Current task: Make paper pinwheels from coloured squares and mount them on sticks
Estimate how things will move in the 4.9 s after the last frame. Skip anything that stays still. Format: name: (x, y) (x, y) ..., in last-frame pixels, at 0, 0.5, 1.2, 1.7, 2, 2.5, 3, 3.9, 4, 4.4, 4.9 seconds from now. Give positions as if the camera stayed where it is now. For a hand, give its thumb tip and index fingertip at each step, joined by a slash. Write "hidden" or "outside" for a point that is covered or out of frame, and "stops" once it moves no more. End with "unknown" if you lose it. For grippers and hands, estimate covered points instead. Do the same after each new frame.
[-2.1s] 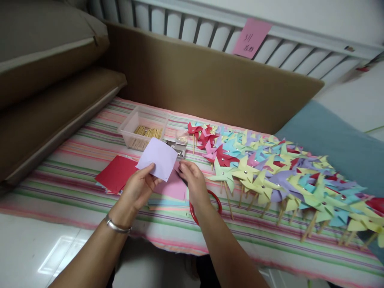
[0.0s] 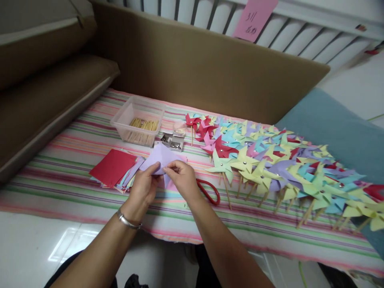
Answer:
purple paper square (pinwheel): (163, 163) (163, 164) (164, 168) (170, 173) (169, 169) (149, 158) (157, 164) (164, 168) (165, 168) (170, 176) (175, 182)
left hand: (162, 163)/(159, 160) (164, 164)/(163, 162) (168, 169)/(161, 163) (173, 172)/(168, 165) (172, 170)/(171, 166) (152, 161)/(148, 160) (160, 166)/(157, 164) (166, 173)/(161, 171) (167, 172)/(163, 171) (170, 180)/(167, 180) (173, 188)/(171, 189)
right hand: (164, 168)/(165, 170) (167, 166)/(168, 169) (175, 162)/(176, 159) (172, 172)/(174, 153) (171, 167)/(174, 151) (170, 176)/(159, 169) (165, 173)/(164, 173) (168, 172)/(168, 172) (168, 172)/(168, 173) (172, 175)/(174, 151) (175, 186)/(169, 160)

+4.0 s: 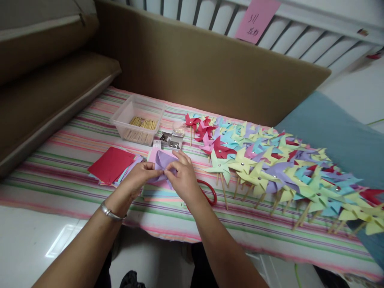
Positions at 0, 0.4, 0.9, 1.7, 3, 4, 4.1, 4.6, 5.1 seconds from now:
purple paper square (pinwheel): (163, 167) (168, 175) (172, 181) (171, 180) (149, 158) (161, 167) (161, 167) (164, 167) (168, 177)
left hand: (164, 171)/(160, 170) (167, 179)/(164, 179) (169, 186)/(168, 187) (169, 181)/(168, 177) (151, 158)/(148, 156) (165, 168)/(163, 167) (165, 168)/(163, 167) (167, 170)/(165, 169) (168, 181)/(166, 181)
right hand: (165, 171)/(166, 172) (170, 174)/(172, 151) (172, 184)/(167, 159) (172, 183)/(167, 159) (164, 173)/(158, 168) (165, 167)/(165, 169) (165, 167)/(166, 169) (165, 169)/(166, 169) (171, 178)/(167, 158)

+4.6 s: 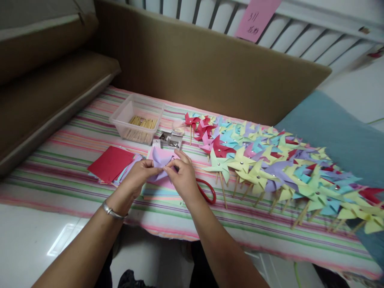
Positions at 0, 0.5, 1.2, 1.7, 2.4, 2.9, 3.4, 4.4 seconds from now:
purple paper square (pinwheel): (163, 166) (167, 176) (170, 169) (165, 167) (149, 160) (156, 164) (162, 166) (163, 165)
left hand: (165, 169)/(164, 168) (167, 180)/(165, 180) (170, 167)/(169, 163) (169, 166)/(168, 164) (151, 159)/(145, 160) (158, 163)/(156, 163) (164, 166)/(161, 166) (164, 165)/(161, 165)
right hand: (164, 168)/(165, 168) (170, 177)/(166, 157) (173, 167)/(176, 150) (167, 164)/(173, 153) (166, 170)/(161, 161) (161, 172)/(160, 172) (166, 168)/(166, 169) (169, 164)/(171, 161)

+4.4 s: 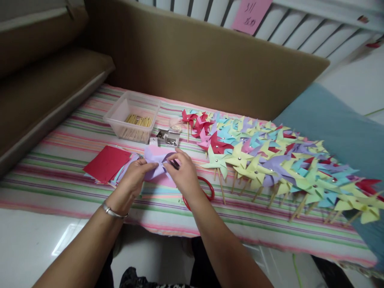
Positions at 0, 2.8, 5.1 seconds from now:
purple paper square (pinwheel): (160, 163) (97, 143) hidden
left hand: (161, 164)/(158, 163) (105, 150)/(102, 143) unknown
right hand: (166, 162)/(168, 160) (162, 139)/(166, 137) unknown

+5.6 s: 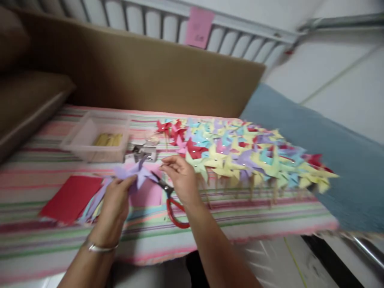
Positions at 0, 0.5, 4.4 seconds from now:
purple paper square (pinwheel): (137, 174) (139, 175) (155, 177)
small metal pin: (162, 165) (142, 174) hidden
left hand: (136, 172)/(136, 173) (143, 175)/(142, 174) unknown
right hand: (160, 166)/(161, 161) (146, 176)/(141, 171) (156, 174)/(156, 163)

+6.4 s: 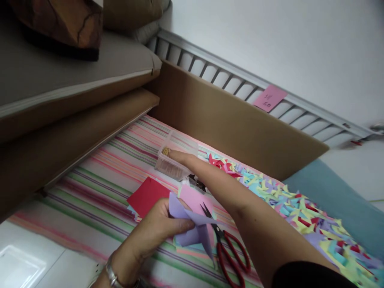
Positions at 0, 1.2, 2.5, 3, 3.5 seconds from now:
purple paper square (pinwheel): (194, 224) (225, 240) (226, 234) stops
thin wooden stick: hidden (216, 218) (225, 221) stops
left hand: (196, 224)/(195, 224) (222, 236)/(222, 238) (219, 225)/(224, 225) (221, 225)/(223, 225) (220, 225)/(226, 227)
right hand: (165, 159)/(165, 161) (226, 224)/(221, 220) (228, 225)/(226, 224) stops

